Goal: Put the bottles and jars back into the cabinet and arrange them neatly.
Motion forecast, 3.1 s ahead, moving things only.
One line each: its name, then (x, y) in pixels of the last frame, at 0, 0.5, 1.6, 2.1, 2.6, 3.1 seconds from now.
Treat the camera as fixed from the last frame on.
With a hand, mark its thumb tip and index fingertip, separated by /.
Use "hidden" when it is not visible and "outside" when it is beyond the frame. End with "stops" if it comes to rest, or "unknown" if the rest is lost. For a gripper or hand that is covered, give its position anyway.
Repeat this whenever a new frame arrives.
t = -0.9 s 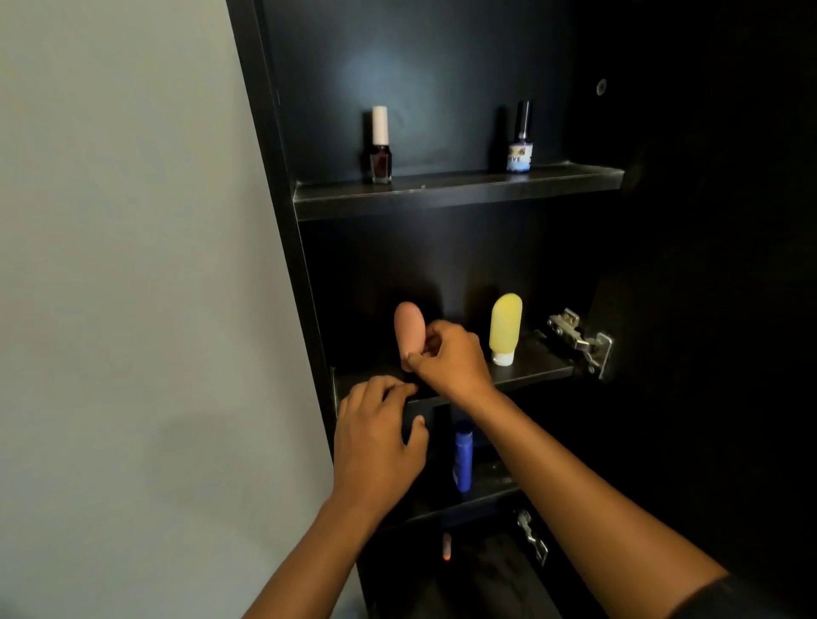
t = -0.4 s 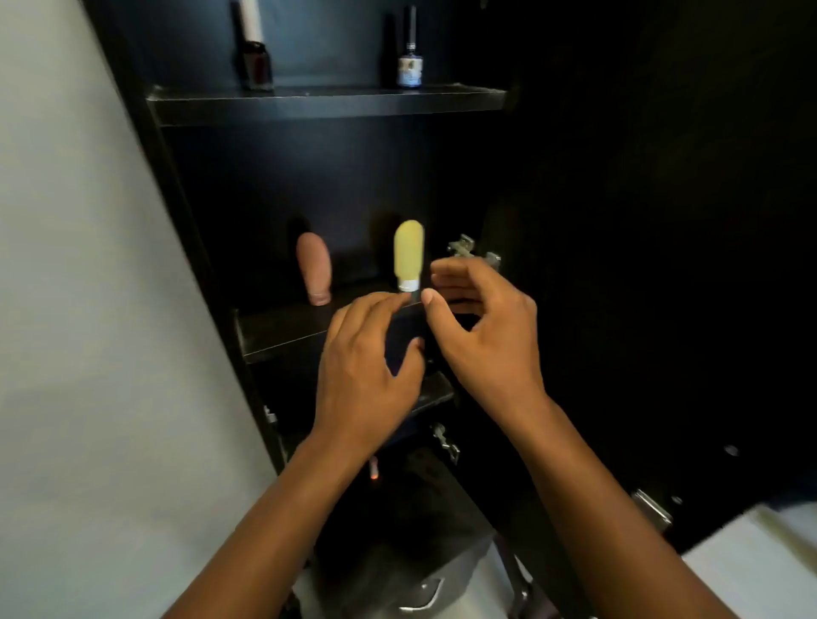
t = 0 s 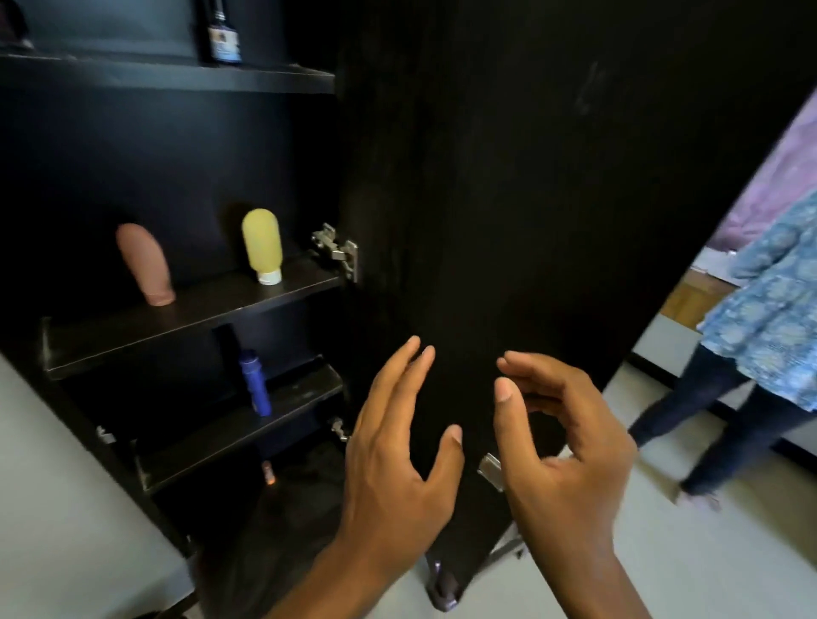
black mirrored cabinet door: (530, 211) (478, 271) (243, 303) (204, 270) (205, 223) (207, 211)
left hand: (455, 427)/(430, 348) (572, 471)/(555, 410) (269, 556)/(235, 534) (54, 480)/(19, 455) outside (2, 388)/outside
right hand: (512, 382)/(514, 359) (585, 383)/(548, 390) (311, 502)/(301, 494) (126, 466)/(135, 461) (65, 419)/(82, 415) (55, 391)/(78, 393)

